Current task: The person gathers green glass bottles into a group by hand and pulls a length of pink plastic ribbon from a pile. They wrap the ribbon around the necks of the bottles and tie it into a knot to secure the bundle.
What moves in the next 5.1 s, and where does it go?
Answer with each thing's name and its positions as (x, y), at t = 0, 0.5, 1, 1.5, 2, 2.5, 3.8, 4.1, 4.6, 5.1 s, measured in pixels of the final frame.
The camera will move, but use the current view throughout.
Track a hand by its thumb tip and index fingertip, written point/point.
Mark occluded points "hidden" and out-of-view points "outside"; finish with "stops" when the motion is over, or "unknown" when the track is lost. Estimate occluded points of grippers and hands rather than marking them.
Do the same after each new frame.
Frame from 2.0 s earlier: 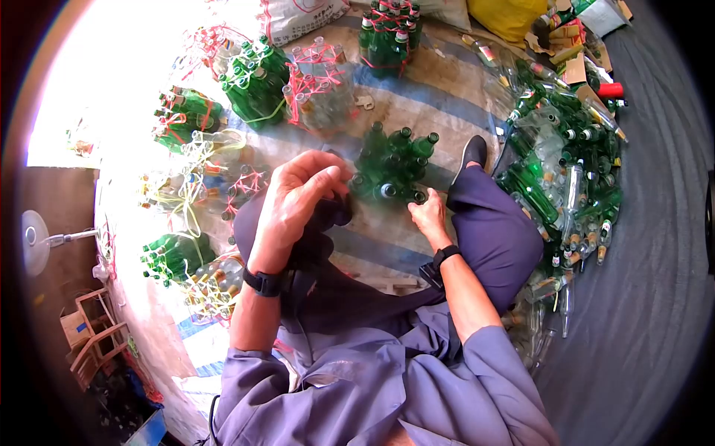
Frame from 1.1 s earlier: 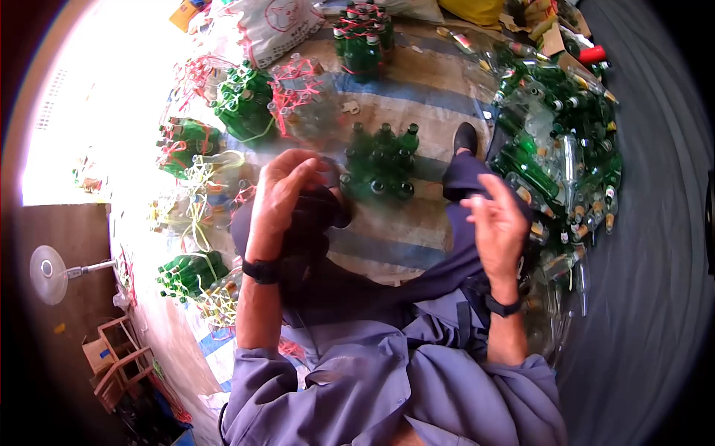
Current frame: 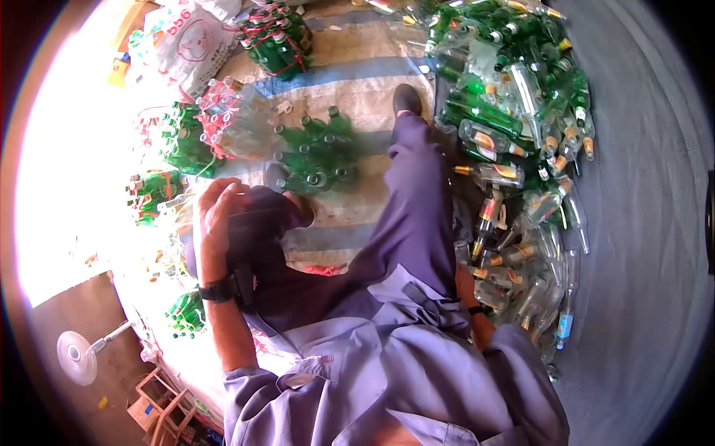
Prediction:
clear glass bottle with orange label: (543, 209) (543, 209) (543, 209) (543, 209) (545, 206) (526, 211) (498, 228) stops
green glass bottle: hidden hidden hidden hidden hidden hidden (556, 210) (556, 210) (556, 210) (556, 227)
left hand: (234, 182)/(240, 181) (239, 181)/(244, 179) (245, 176)/(250, 173) (250, 174)/(255, 172) (253, 171)/(258, 171) (261, 167)/(265, 168) (267, 168)/(270, 170) (265, 168)/(269, 172) (266, 169)/(269, 171) (266, 180)/(270, 177)
right hand: (451, 271)/(452, 261) (460, 281)/(466, 272) (462, 281)/(467, 274) (472, 263)/(476, 266) (528, 210)/(532, 218) (509, 211)/(507, 218) (533, 209)/(528, 214) (531, 204)/(524, 208) (543, 214)/(532, 220) (548, 233)/(541, 236)

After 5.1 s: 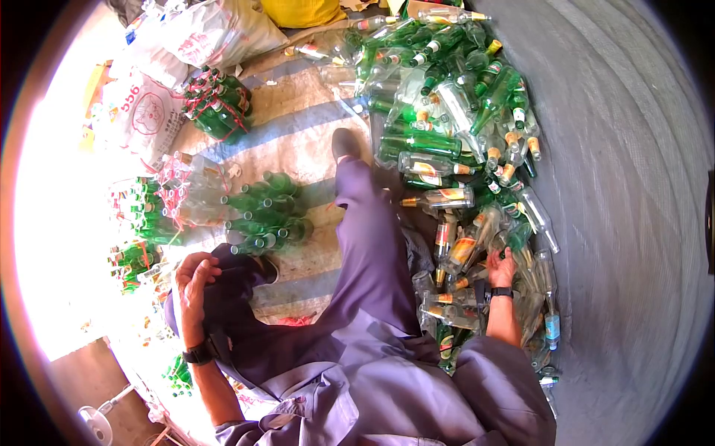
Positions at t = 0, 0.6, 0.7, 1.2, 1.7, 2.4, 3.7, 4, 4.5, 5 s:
green glass bottle: (515, 237) (476, 238) (461, 240) (432, 251) hidden hidden hidden hidden hidden hidden
length of pink plastic ribbon: hidden hidden hidden hidden hidden hidden (275, 348) (286, 335) (259, 348) (197, 374)
left hand: (206, 259)/(211, 255) (187, 288)/(192, 280) (183, 293)/(189, 285) (164, 311)/(169, 303) (158, 344)/(161, 337) (279, 381)/(283, 379) (267, 344)/(269, 344) (283, 333)/(281, 332) (257, 345)/(260, 340) (192, 383)/(194, 370)
right hand: (510, 244)/(503, 248) (470, 265)/(465, 269) (462, 269)/(457, 273) (446, 251)/(451, 261) (426, 231)/(438, 231) (427, 228)/(433, 227) unknown

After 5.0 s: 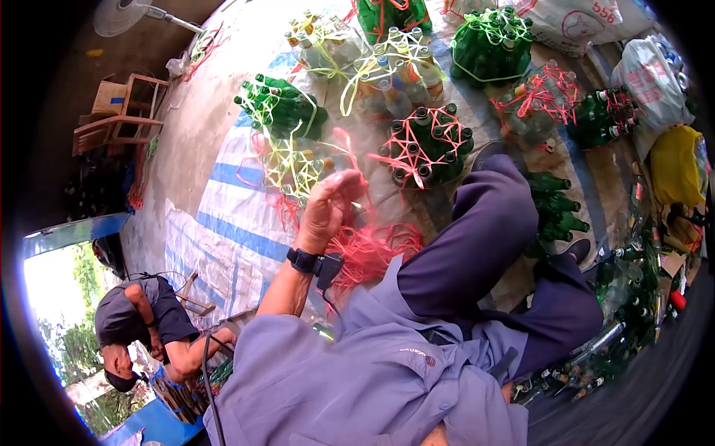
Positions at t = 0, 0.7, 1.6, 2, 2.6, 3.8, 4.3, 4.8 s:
length of pink plastic ribbon: (360, 184) (496, 212) (600, 286) (604, 263) (561, 239) (614, 282) (605, 262) (585, 233)

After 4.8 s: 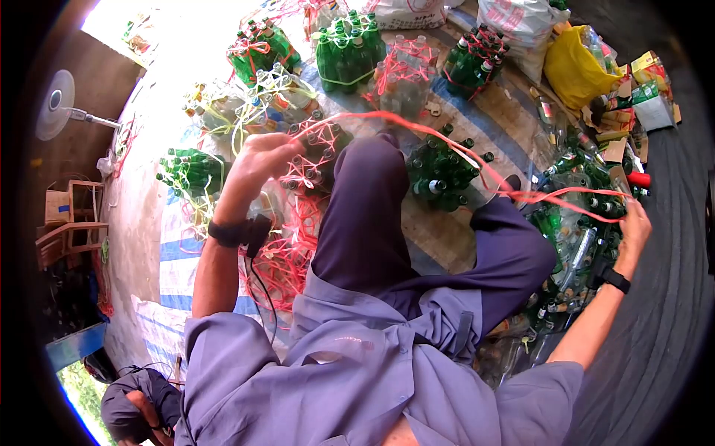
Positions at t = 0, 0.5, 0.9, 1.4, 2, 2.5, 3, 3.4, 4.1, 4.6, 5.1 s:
length of pink plastic ribbon: (452, 144) (414, 143) (449, 109) (423, 135) (475, 128) (496, 161) (509, 157) (486, 163) (455, 156) (423, 147) (417, 132)
left hand: (297, 144)/(300, 151) (403, 143)/(392, 147) (318, 145)/(314, 151) (318, 125)/(320, 135) (430, 136)/(420, 131) (358, 128)/(353, 134) (419, 114)/(411, 121) (481, 154)/(469, 152) (344, 168)/(334, 173) (282, 164)/(285, 171) (274, 130)/(277, 139)
right hand: (629, 198)/(629, 196) (420, 160)/(414, 152) (585, 128)/(571, 123) (594, 177)/(594, 173) (521, 146)/(498, 150) (635, 218)/(631, 212) (593, 203)/(595, 199) (485, 169)/(476, 148) (584, 158)/(572, 159) (562, 152)/(551, 154) (568, 166)/(556, 168)

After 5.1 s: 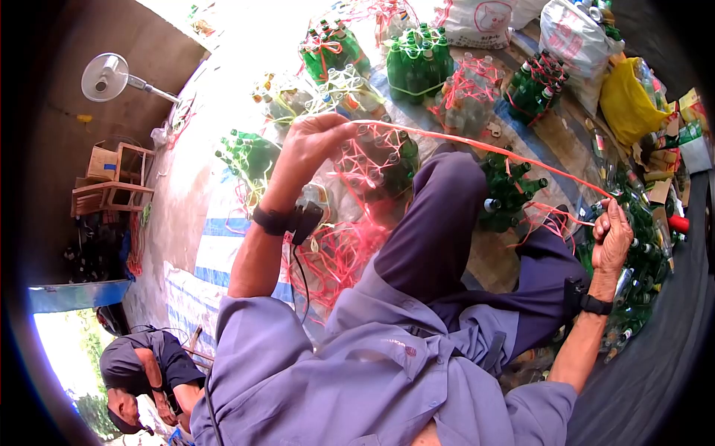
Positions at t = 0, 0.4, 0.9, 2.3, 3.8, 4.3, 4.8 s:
length of pink plastic ribbon: (486, 147) (514, 163) (503, 156) (467, 175) (395, 186) (403, 194) (390, 188)
left hand: (356, 124)/(357, 133) (372, 178)/(370, 181) (363, 219)/(362, 223) (317, 184)/(327, 198) (369, 180)/(373, 185) (393, 201)/(394, 199) (371, 185)/(373, 186)
right hand: (615, 198)/(604, 199) (658, 205)/(649, 198) (639, 181)/(629, 172) (625, 194)/(620, 191) (409, 173)/(412, 178) (418, 167)/(412, 171) (401, 177)/(401, 180)

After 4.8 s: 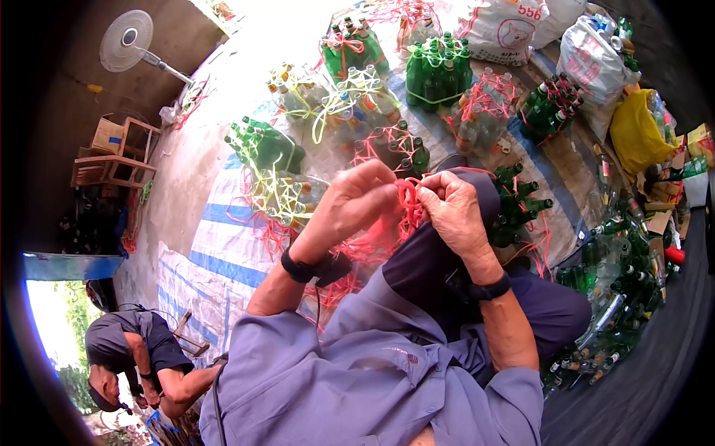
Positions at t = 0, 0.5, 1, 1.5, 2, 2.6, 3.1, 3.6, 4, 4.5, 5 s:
length of pink plastic ribbon: (410, 194) (389, 180) (373, 177) (404, 185) (400, 183) (399, 204) (408, 186) (400, 188) (429, 189) (460, 199) (551, 193)
left hand: (394, 189)/(394, 190) (343, 143)/(349, 145) (271, 157)/(275, 160) (372, 187)/(380, 182) (393, 193)/(395, 192) (399, 204)/(404, 196) (368, 195)/(371, 192) (304, 197)/(303, 199) (338, 200)/(335, 181) (437, 208)/(439, 208) (416, 165)/(418, 171)
right hand: (420, 185)/(420, 187) (417, 192)/(418, 193) (417, 180)/(418, 180) (407, 182)/(410, 182) (401, 193)/(405, 198) (402, 194)/(399, 196) (447, 167)/(438, 172) (465, 163)/(456, 158) (479, 167)/(470, 165) (498, 172)/(492, 164) (658, 225)/(657, 218)

